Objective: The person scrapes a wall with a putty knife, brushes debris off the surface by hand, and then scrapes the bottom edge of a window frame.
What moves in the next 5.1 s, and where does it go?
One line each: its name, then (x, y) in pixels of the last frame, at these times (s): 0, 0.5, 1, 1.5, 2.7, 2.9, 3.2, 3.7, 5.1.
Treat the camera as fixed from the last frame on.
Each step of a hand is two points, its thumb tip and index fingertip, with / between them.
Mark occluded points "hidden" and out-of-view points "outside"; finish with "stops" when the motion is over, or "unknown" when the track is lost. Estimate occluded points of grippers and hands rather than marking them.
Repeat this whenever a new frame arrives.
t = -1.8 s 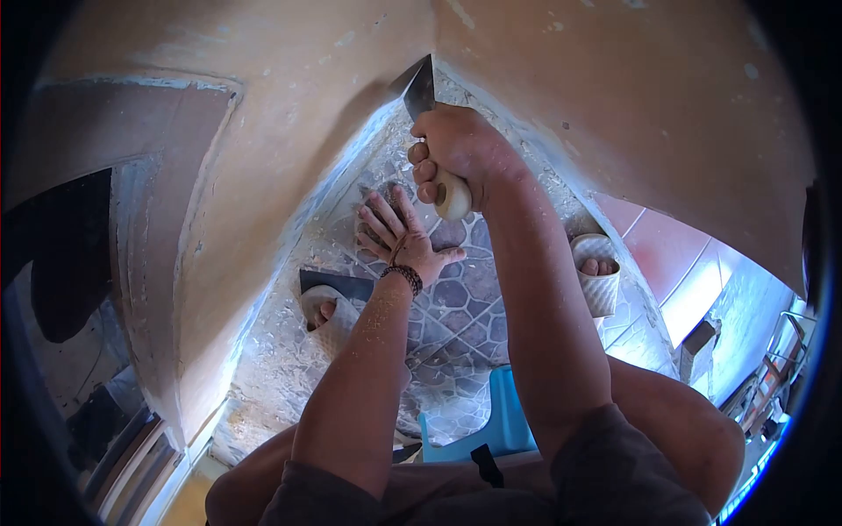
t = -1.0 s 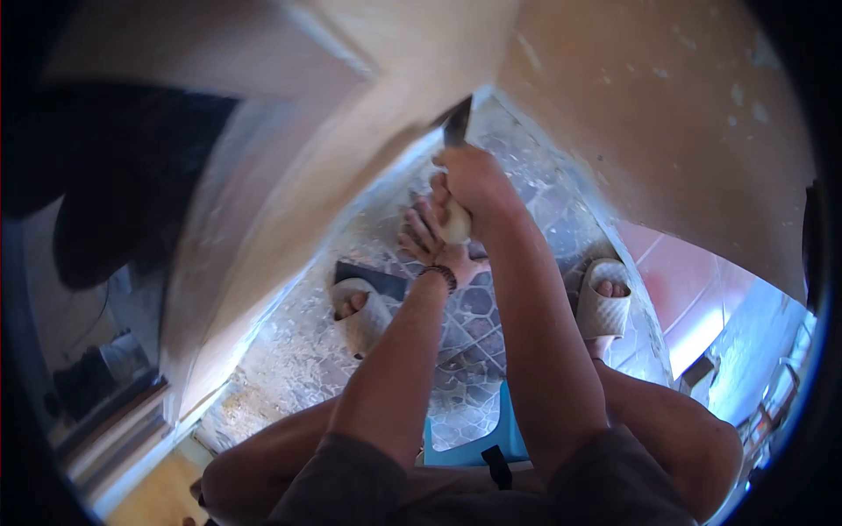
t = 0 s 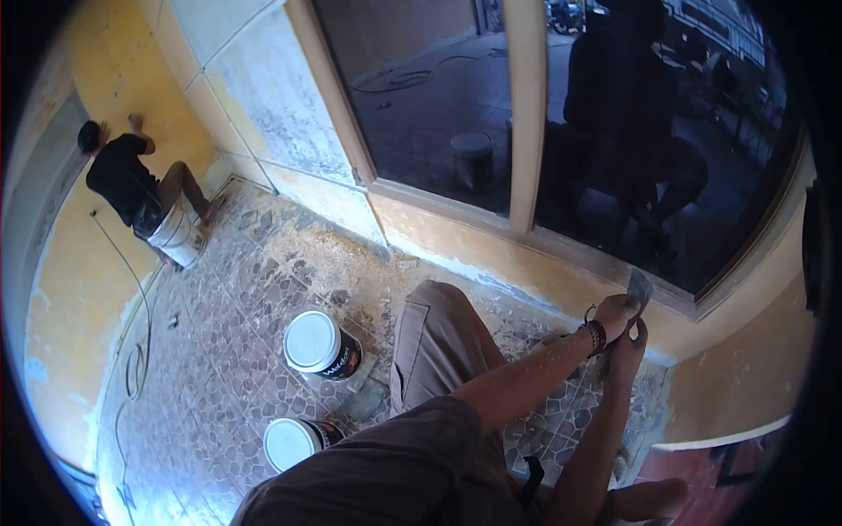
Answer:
putty knife with cream handle: (631, 313) (612, 316) (615, 336) (628, 360) (630, 364) (628, 364) (625, 364) (619, 367) (648, 340)
left hand: (639, 300)/(637, 307) (625, 292)/(627, 304) (623, 300)/(627, 308) (636, 306)/(642, 320) (631, 328)/(630, 340) (627, 331)/(628, 346) (618, 332)/(622, 345) (605, 336)/(614, 349) (621, 336)/(622, 344)
right hand: (633, 318)/(631, 320) (613, 315)/(598, 327) (612, 323)/(600, 344) (630, 343)/(614, 361) (626, 350)/(618, 374) (625, 351)/(613, 370) (621, 361)/(611, 372) (623, 386)/(621, 364) (647, 348)/(645, 340)

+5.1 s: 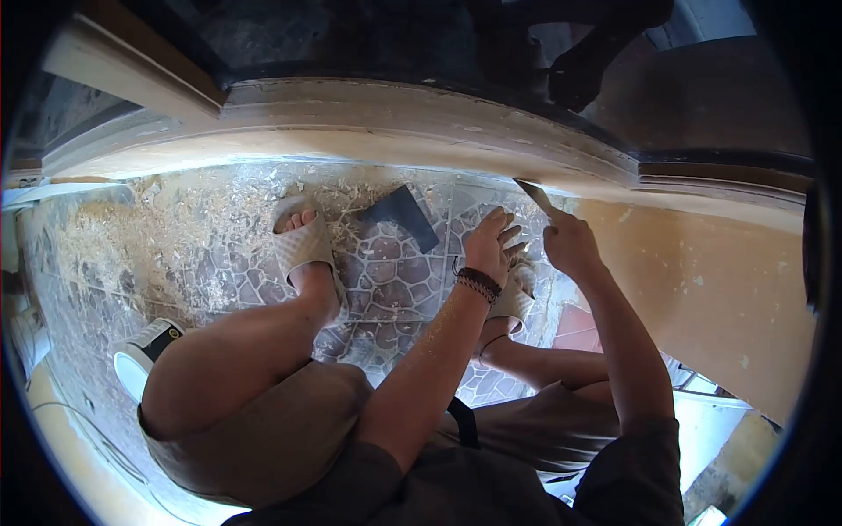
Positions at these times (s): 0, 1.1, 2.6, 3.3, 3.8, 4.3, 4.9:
putty knife with cream handle: (550, 210) (511, 203) (523, 200) (516, 263) (545, 222) (531, 209) (558, 212)
left hand: (502, 212)/(503, 210) (520, 206)/(519, 185) (515, 196)/(522, 191) (519, 250)/(518, 230) (552, 218)/(552, 206) (537, 210)/(534, 191) (567, 213)/(557, 188)
right hand: (552, 230)/(545, 206) (521, 217)/(519, 204) (539, 224)/(533, 208) (518, 291)/(518, 304) (560, 225)/(555, 239) (549, 212)/(546, 228) (580, 224)/(577, 241)

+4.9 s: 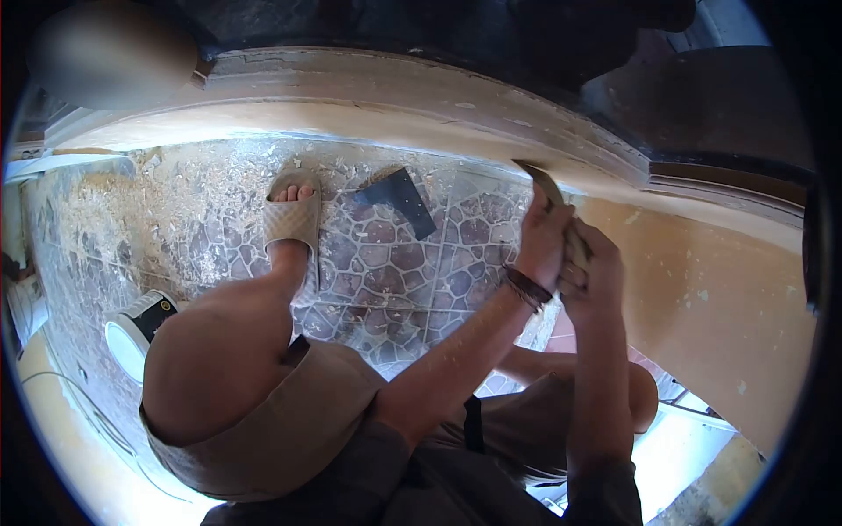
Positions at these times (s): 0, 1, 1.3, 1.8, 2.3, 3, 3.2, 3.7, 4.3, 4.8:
putty knife with cream handle: (559, 205) (521, 196) (541, 201) (526, 198) (505, 195) (483, 189) (471, 186) (483, 183) (468, 202) (473, 200)
left hand: (569, 207)/(561, 180) (529, 195)/(528, 172) (554, 202)/(548, 177) (534, 199)/(531, 181) (512, 194)/(513, 173) (491, 189)/(492, 168) (478, 189)/(479, 166) (489, 183)/(487, 161) (471, 204)/(469, 182) (477, 199)/(476, 189)
right hand: (582, 220)/(577, 238) (539, 202)/(532, 215) (564, 212)/(552, 223) (547, 211)/(538, 223) (521, 204)/(514, 219) (498, 196)/(489, 211) (487, 193)/(477, 200) (502, 192)/(491, 206) (481, 212)/(471, 222) (491, 206)/(480, 210)

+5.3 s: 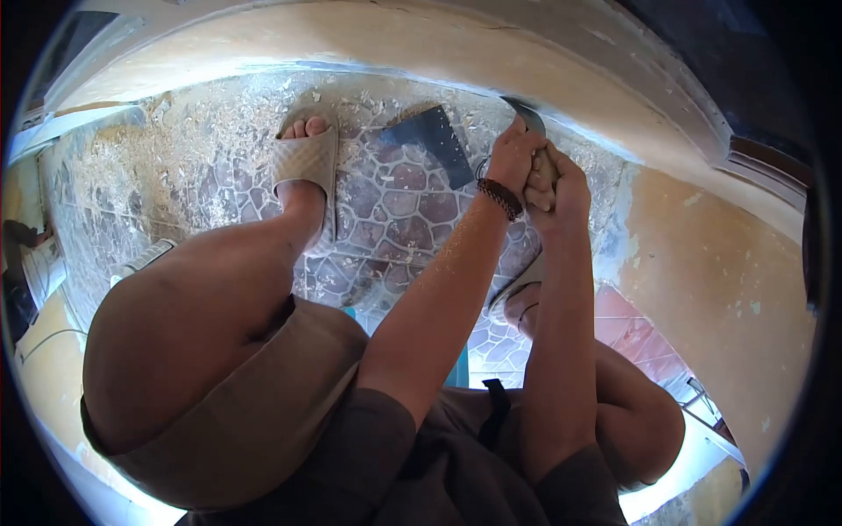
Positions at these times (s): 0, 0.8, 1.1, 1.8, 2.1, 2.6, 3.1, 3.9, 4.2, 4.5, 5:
putty knife with cream handle: (537, 135) (536, 142) (534, 140) (511, 135) (516, 133) (511, 139) (506, 137) (493, 135) (491, 137) (494, 132) (484, 127)
left hand: (540, 144)/(541, 136) (536, 145)/(541, 139) (538, 145)/(534, 136) (512, 138)/(515, 129) (519, 135)/(512, 134) (511, 137)/(509, 134) (503, 130)/(505, 131) (494, 134)/(483, 139) (486, 129)/(487, 138) (486, 123)/(491, 126) (483, 121)/(474, 118)
right hand: (556, 151)/(543, 157) (555, 155)/(540, 156) (552, 155)/(537, 159) (529, 144)/(512, 149) (534, 144)/(519, 148) (525, 148)/(509, 153) (522, 144)/(507, 146) (510, 140)/(496, 144) (501, 142)/(488, 143) (505, 132)/(492, 132) (500, 129)/(483, 136)

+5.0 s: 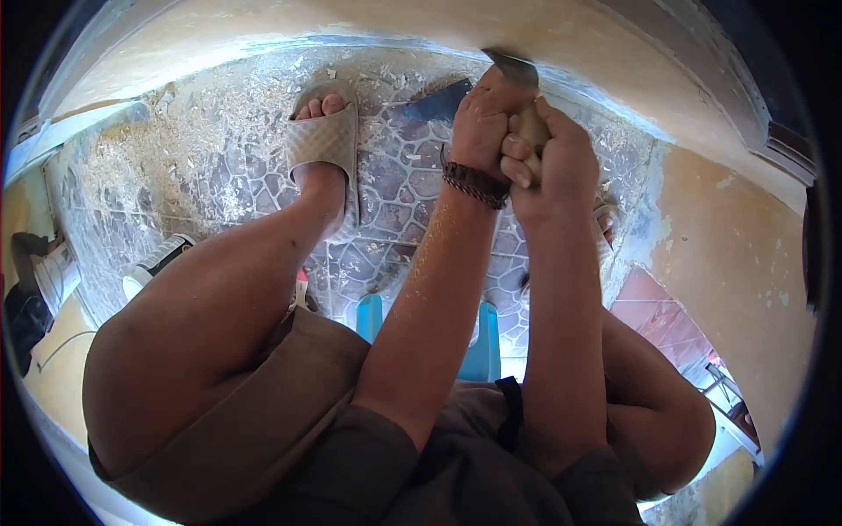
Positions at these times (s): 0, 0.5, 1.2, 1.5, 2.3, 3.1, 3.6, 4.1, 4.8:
putty knife with cream handle: (525, 99) (557, 113) (584, 93) (588, 100) (589, 99) (637, 84) (646, 91) (624, 84) (717, 146)
left hand: (522, 92)/(513, 89) (566, 106)/(560, 73) (612, 103)/(585, 46) (605, 111)/(581, 54) (606, 105)/(593, 61) (667, 102)/(628, 26) (665, 96)/(649, 41) (649, 89)/(625, 33) (733, 158)/(680, 51)
right hand: (544, 101)/(526, 108) (584, 125)/(569, 131) (617, 126)/(600, 151) (613, 136)/(595, 149) (615, 136)/(602, 159) (707, 135)/(667, 140) (726, 160)/(683, 177) (688, 151)/(661, 141) (780, 234)/(743, 199)

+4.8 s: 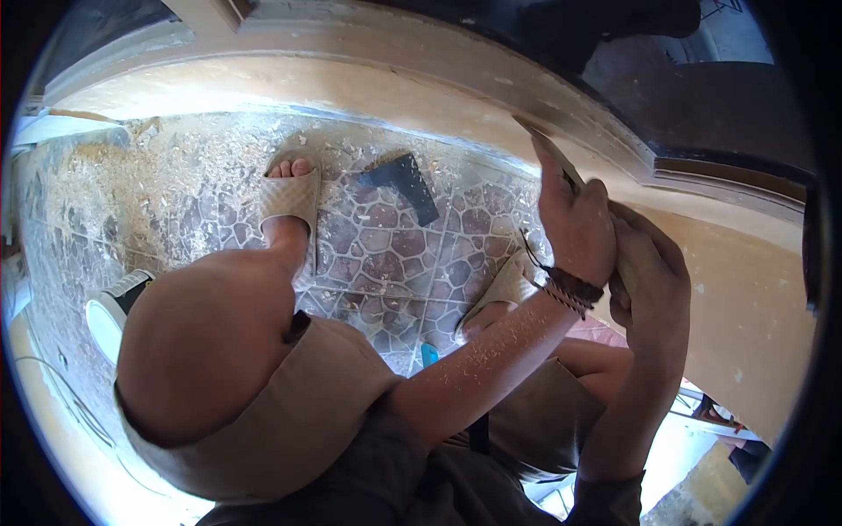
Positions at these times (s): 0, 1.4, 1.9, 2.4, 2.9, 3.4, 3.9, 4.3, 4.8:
putty knife with cream handle: (580, 185) (624, 215) (627, 217) (646, 223) (666, 242) (661, 235) (634, 224) (632, 205) (635, 200)
left hand: (595, 190)/(561, 130) (645, 225)/(608, 182) (654, 234)/(615, 184) (654, 247)/(622, 190) (672, 246)/(638, 212) (635, 228)/(614, 203) (658, 224)/(617, 173) (656, 228)/(614, 177) (652, 229)/(609, 184)
right hand: (627, 223)/(602, 213) (628, 247)/(626, 230) (625, 243)/(624, 235) (656, 260)/(655, 240) (681, 280)/(684, 254) (674, 265)/(673, 246) (641, 255)/(637, 232) (623, 215)/(623, 216) (623, 207)/(629, 211)

